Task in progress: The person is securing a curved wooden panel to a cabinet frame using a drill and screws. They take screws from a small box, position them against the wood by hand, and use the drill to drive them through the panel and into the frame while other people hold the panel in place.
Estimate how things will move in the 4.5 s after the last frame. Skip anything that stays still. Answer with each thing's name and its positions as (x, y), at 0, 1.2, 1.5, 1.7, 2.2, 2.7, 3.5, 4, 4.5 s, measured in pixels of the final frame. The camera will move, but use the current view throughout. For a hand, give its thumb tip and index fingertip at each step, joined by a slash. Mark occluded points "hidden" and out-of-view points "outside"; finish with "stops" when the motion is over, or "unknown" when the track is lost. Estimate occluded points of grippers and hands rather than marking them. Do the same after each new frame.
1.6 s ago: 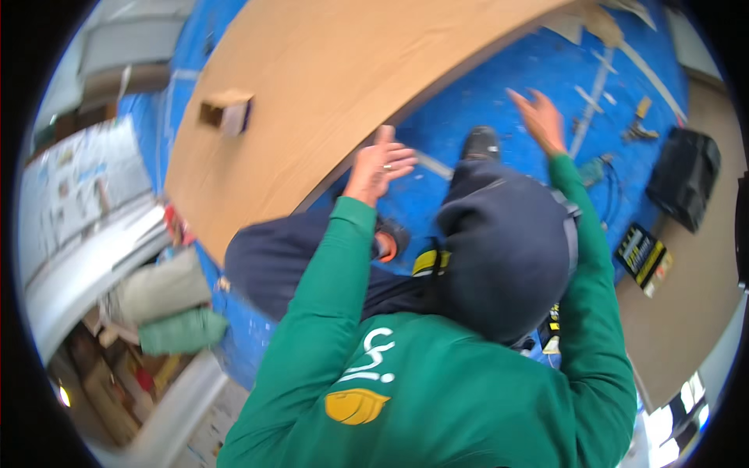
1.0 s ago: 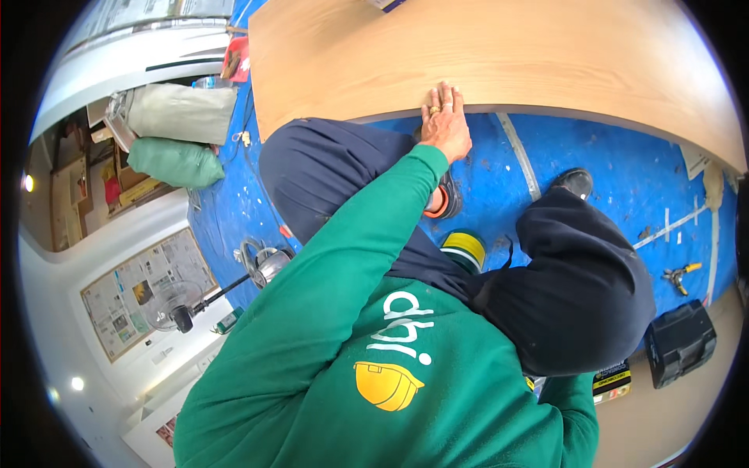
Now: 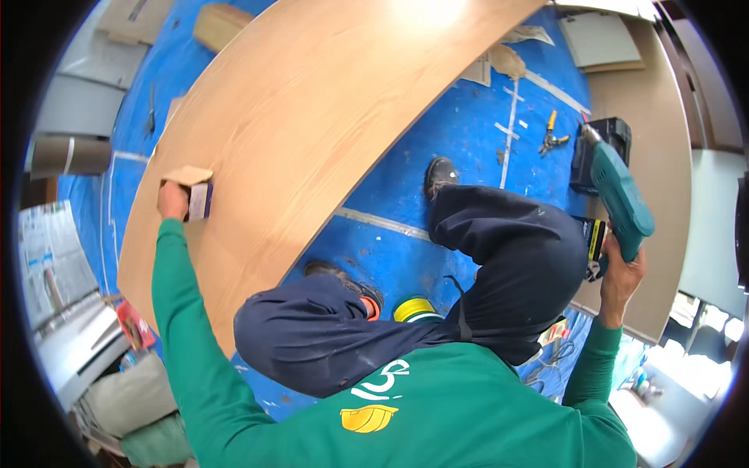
teal electric drill: (618, 193) (637, 210) (612, 215) (601, 189) (533, 162) (542, 166) (557, 181) (556, 201) (543, 202)
small cardboard box of screws: (191, 194) (178, 206) (178, 206) (178, 206) (193, 192) (230, 204) (222, 211) stops
left hand: (178, 186)/(178, 183) (247, 143)/(255, 135) (276, 184)/(279, 170) (163, 213)/(164, 210) (186, 212)/(193, 211) (220, 209)/(221, 208) (190, 205)/(184, 207) (365, 155)/(366, 149) (290, 169)/(295, 157)
right hand: (613, 233)/(617, 224) (619, 241)/(620, 210) (595, 241)/(625, 211) (591, 211)/(626, 182) (555, 189)/(582, 148) (559, 192)/(583, 154) (549, 202)/(575, 161) (549, 220)/(575, 180) (551, 219)/(568, 178)

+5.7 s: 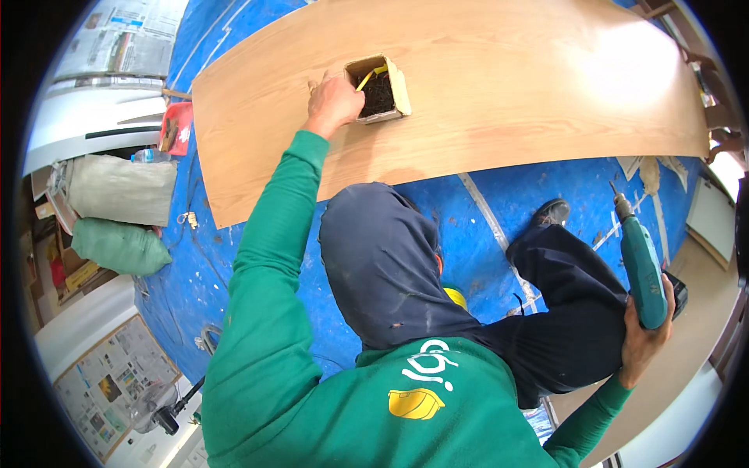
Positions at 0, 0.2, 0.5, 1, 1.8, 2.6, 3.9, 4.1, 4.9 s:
teal electric drill: (642, 267) (643, 271) (644, 270) (644, 270) (656, 304) (602, 364) (614, 201) (613, 196) (614, 177)
yellow pencil: (365, 80) (342, 94) (336, 100) hidden hidden hidden hidden hidden hidden
black screw: hidden hidden hidden hidden hidden (586, 256) (570, 171) (570, 168) (561, 157)
left hand: (356, 98)/(349, 98) (346, 94)/(346, 107) (339, 107)/(335, 112) (363, 104)/(361, 93) (472, 65)/(477, 61) (584, 236)/(588, 242) (564, 164)/(574, 164) (565, 163)/(574, 163) (563, 162)/(590, 172)
right hand: (636, 300)/(665, 275) (637, 302)/(666, 280) (638, 300)/(668, 277) (640, 301)/(669, 278) (638, 327)/(674, 317) (589, 390)/(627, 380) (615, 228)/(631, 194) (614, 222)/(630, 190) (619, 197)/(629, 174)

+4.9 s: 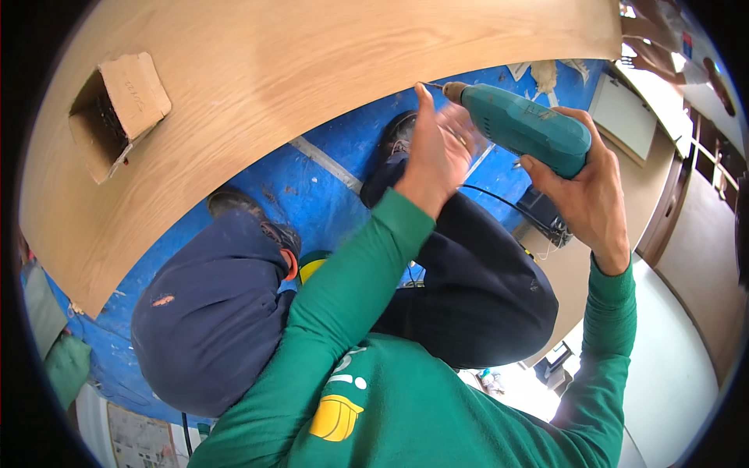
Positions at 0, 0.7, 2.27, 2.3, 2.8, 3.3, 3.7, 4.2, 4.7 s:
teal electric drill: (521, 125) (524, 124) (518, 120) (518, 120) (519, 121) (512, 118) (506, 119) (503, 117) (497, 115)
left hand: (426, 88)/(471, 96) (511, 95)/(531, 109) (503, 92)/(527, 107) (503, 92)/(526, 107) (500, 93)/(526, 111) (495, 91)/(520, 105) (488, 92)/(515, 105) (484, 88)/(508, 102) (479, 88)/(502, 100)
right hand: (530, 160)/(549, 120) (529, 160)/(547, 123) (522, 154)/(538, 117) (521, 154)/(537, 118) (520, 153)/(539, 115) (515, 152)/(532, 110) (509, 152)/(527, 110) (503, 147)/(523, 106) (499, 146)/(518, 104)

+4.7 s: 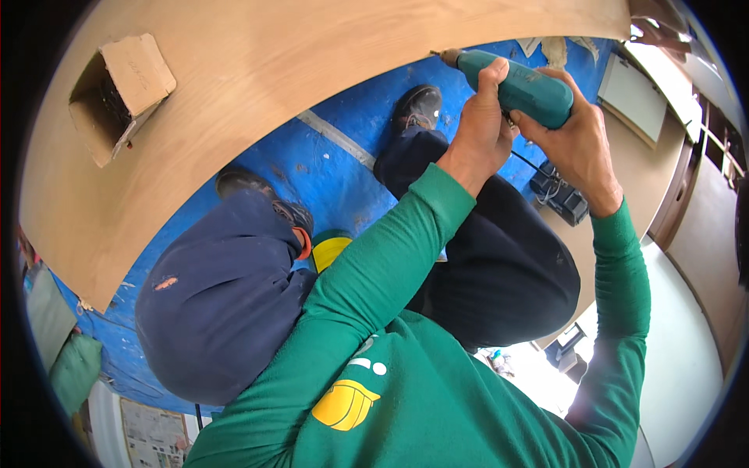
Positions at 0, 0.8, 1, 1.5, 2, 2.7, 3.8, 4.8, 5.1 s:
teal electric drill: (516, 85) (511, 86) (513, 88) (600, 182) (563, 173) (462, 199) (461, 180) (445, 183) (415, 180)
small cardboard box of screws: (121, 98) (121, 98) (121, 98) (121, 98) (121, 98) (121, 98) (121, 98) (132, 80) (112, 107)
left hand: (497, 58)/(519, 72) (490, 61)/(518, 75) (484, 66)/(516, 78) (238, 102)/(252, 88) (199, 136)/(223, 116) (125, 89)/(123, 84) (99, 78)/(103, 70) (102, 91)/(104, 87) (156, 131)/(161, 125)
right hand: (519, 116)/(536, 76) (518, 118)/(530, 74) (521, 120)/(535, 80) (591, 211)/(623, 183) (558, 201)/(591, 159) (502, 225)/(515, 176) (494, 218)/(507, 154) (485, 209)/(490, 152) (461, 204)/(456, 140)

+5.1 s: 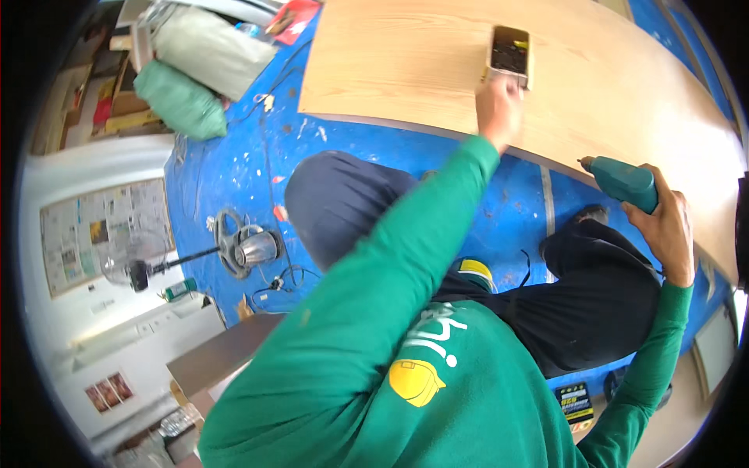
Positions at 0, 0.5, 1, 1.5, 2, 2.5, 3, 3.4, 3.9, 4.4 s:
teal electric drill: (623, 183) (535, 172) (501, 158) (479, 177) (482, 184) (499, 171) (500, 165) (473, 140) (455, 123) (452, 116)
black screw: hidden (464, 132) (464, 130) (463, 132) (462, 134) (461, 136) (450, 131) (452, 128) (443, 125) (443, 126)
left hand: (516, 90)/(516, 92) (472, 131)/(478, 128) (474, 128)/(479, 125) (454, 136)/(459, 134) (449, 145)/(457, 142) (456, 132)/(463, 128) (457, 130)/(464, 125) (460, 128)/(466, 121) (454, 125)/(458, 120) (454, 126)/(456, 118)
right hand: (633, 207)/(642, 171) (559, 209)/(561, 152) (524, 188)/(515, 139) (510, 220)/(491, 170) (502, 231)/(498, 184) (511, 204)/(516, 158) (512, 196)/(518, 153) (483, 161)/(486, 123) (464, 140)/(464, 103) (461, 132)/(461, 94)

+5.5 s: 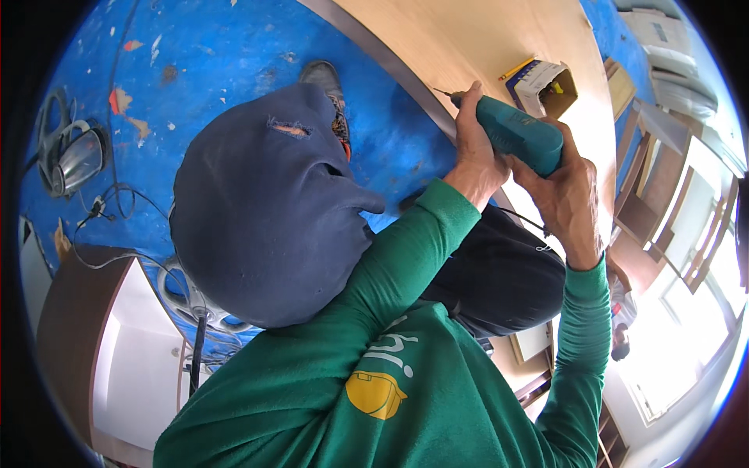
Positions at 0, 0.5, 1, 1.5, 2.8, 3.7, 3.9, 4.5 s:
teal electric drill: (515, 131) (516, 129) (515, 129) (514, 128) (509, 124) (501, 119) stops
left hand: (470, 81)/(501, 100) (477, 85)/(500, 97) (478, 86)/(498, 96) (478, 85)/(496, 95) (469, 81)/(494, 94) (465, 80)/(486, 93) stops
right hand: (514, 160)/(540, 125) (512, 156)/(539, 124) (512, 154)/(539, 122) (511, 155)/(537, 124) (507, 150)/(532, 118) (499, 146)/(522, 113) stops

